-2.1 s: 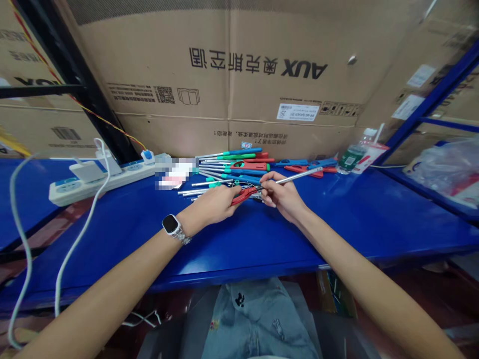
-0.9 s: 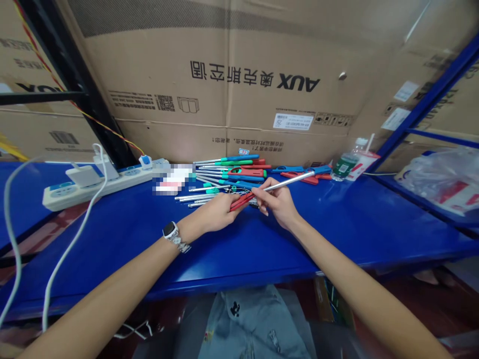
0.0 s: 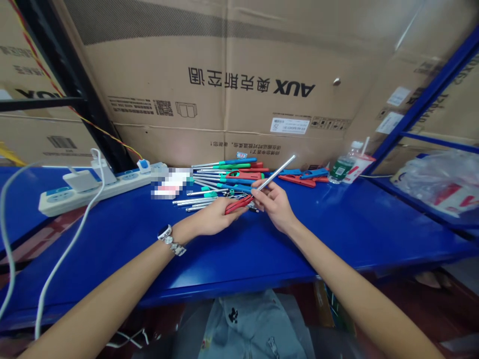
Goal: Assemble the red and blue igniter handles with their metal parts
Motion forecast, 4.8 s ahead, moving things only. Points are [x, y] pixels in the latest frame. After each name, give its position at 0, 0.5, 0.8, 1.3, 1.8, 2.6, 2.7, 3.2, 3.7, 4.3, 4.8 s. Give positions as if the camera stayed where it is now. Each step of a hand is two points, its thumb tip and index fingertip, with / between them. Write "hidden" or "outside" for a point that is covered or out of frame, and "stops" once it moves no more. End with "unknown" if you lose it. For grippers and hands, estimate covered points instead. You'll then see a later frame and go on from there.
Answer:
right hand: [252, 189]/[256, 186] [254, 193]/[252, 189] [255, 196]/[252, 189] [254, 190]/[255, 188] [250, 193]/[261, 191] [256, 187]/[262, 190] [257, 184]/[263, 188] [249, 191]/[256, 193] [247, 195]/[254, 199] [254, 186]/[258, 195] [261, 181]/[261, 188]

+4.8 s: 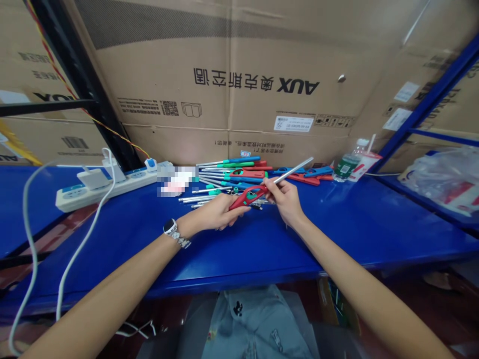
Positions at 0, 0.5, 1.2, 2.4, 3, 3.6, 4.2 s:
red igniter with metal tube: [259, 190] [259, 192] [258, 193] [240, 185] [242, 188] [238, 195] [237, 215]
red handle shell half: [247, 198] [246, 199] [248, 202] [251, 192] [251, 196] [251, 203] [252, 220]
left hand: [253, 210]/[239, 217] [253, 211]/[244, 213] [266, 209]/[253, 218] [241, 180]/[244, 181] [247, 187]/[247, 185] [239, 192]/[240, 190] [235, 219]/[241, 210]
right hand: [264, 179]/[265, 186] [259, 181]/[263, 192] [257, 183]/[258, 195] [242, 192]/[245, 198] [240, 193]/[242, 198] [246, 205]/[239, 189] [235, 209]/[237, 213]

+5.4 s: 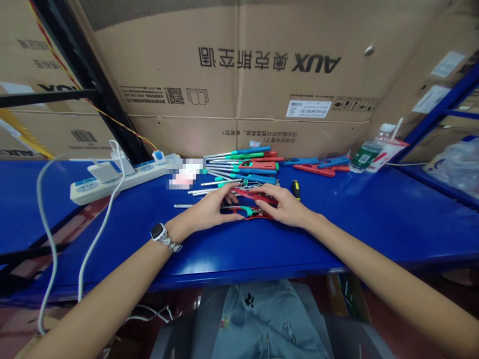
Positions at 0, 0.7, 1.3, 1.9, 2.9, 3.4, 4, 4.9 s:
red handle shell half: [256, 195] [248, 187] [257, 189] stops
left hand: [244, 217]/[243, 185] [247, 219]/[249, 209] [254, 217]/[259, 205] [260, 218]/[260, 212] [257, 225]/[258, 204] [226, 211]/[233, 209] [232, 209]/[236, 212] [217, 213]/[226, 210]
right hand: [256, 201]/[246, 193] [259, 190]/[247, 184] [265, 212]/[257, 210] [267, 213]/[261, 213] [268, 216]/[258, 207] [241, 210]/[240, 207] [244, 209]/[243, 212] [236, 210]/[234, 207]

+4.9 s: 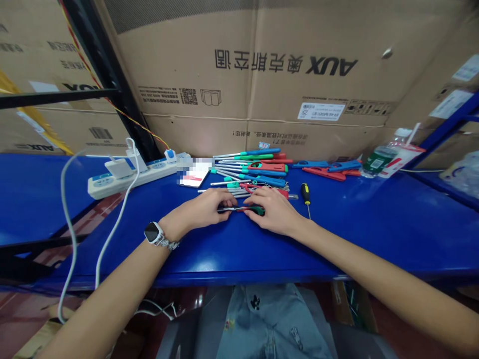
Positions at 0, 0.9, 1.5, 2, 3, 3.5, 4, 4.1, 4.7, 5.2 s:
red igniter with metal tube: [245, 208] [247, 207] [247, 208] [246, 209] [259, 210] stops
red handle shell half: [266, 189] [266, 189] [266, 189] [266, 189] [266, 189] [266, 189] [265, 191] [260, 189] [263, 185] [268, 211]
left hand: [227, 213]/[235, 210] [236, 205]/[239, 207] [238, 207]/[241, 209] [238, 208]/[239, 214] [253, 214]/[256, 204] [259, 215]/[257, 211] [249, 191]/[252, 189] [248, 191]/[251, 185] [258, 193]/[258, 181] [242, 188]/[251, 190]
right hand: [246, 210]/[243, 207] [244, 209]/[240, 209] [245, 210]/[238, 210] [245, 211]/[238, 213] [261, 214]/[255, 208] [262, 211]/[261, 213] [266, 191]/[262, 185] [262, 195]/[260, 188] [262, 194]/[264, 187] [267, 220]/[266, 210]

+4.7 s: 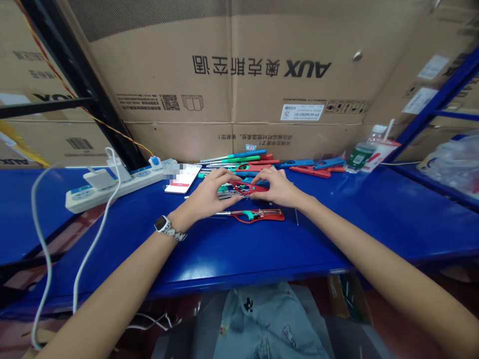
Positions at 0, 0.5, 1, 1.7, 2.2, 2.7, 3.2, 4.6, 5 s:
red igniter with metal tube: [246, 214] [246, 214] [243, 214] [248, 215] [250, 214] [249, 214] [244, 214] [209, 173] [222, 182]
red handle shell half: [249, 187] [255, 213] [256, 213] [262, 214] [264, 213] [261, 214] [252, 215] [204, 178] [216, 187]
left hand: [243, 196]/[244, 184] [227, 192]/[237, 193] [251, 221]/[247, 206] [257, 224]/[251, 213] [256, 222]/[249, 214] [255, 222]/[250, 212] [251, 222]/[252, 192] [221, 177]/[214, 186] [229, 185]/[227, 191]
right hand: [249, 196]/[251, 189] [255, 221]/[254, 211] [257, 221]/[255, 211] [263, 220]/[261, 212] [275, 209]/[267, 206] [270, 213]/[268, 211] [251, 220]/[251, 210] [220, 189]/[221, 186] [255, 166]/[260, 171]

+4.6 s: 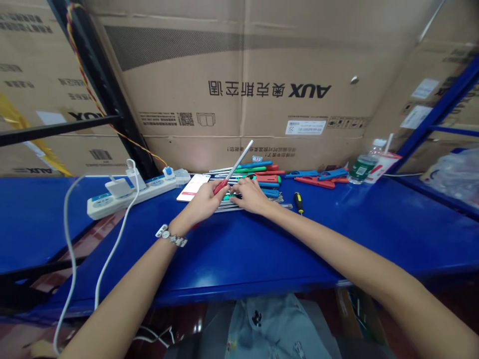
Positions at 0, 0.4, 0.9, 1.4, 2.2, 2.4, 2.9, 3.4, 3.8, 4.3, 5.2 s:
red igniter with metal tube: [223, 183] [233, 192] [241, 202] [246, 202] [238, 204] [237, 204] [238, 205] [241, 205] [246, 194] [243, 197] [258, 200]
red handle shell half: [217, 188] [227, 197] [236, 206] [234, 207] [232, 208] [232, 208] [233, 208] [235, 209] [241, 199] hidden hidden
small green collar: hidden [266, 185] [269, 196] [274, 193] [282, 188] [281, 187] [285, 179] [288, 178] [292, 180] [287, 181] [261, 199]
left hand: [233, 188]/[226, 196] [240, 195]/[237, 201] [246, 204]/[245, 207] [249, 205]/[245, 210] [243, 205]/[237, 213] [243, 205]/[237, 212] [243, 205]/[238, 211] [247, 205]/[241, 211] [253, 198]/[247, 201] [247, 199]/[243, 200] [253, 206]/[258, 183]
right hand: [230, 199]/[230, 195] [264, 177]/[268, 182] [264, 195]/[261, 191] [265, 189]/[263, 199] [280, 180]/[284, 186] [278, 181]/[283, 189] [277, 183]/[283, 190] [278, 180]/[285, 187] [288, 172]/[290, 182] [288, 177]/[289, 181] [257, 196]/[265, 198]

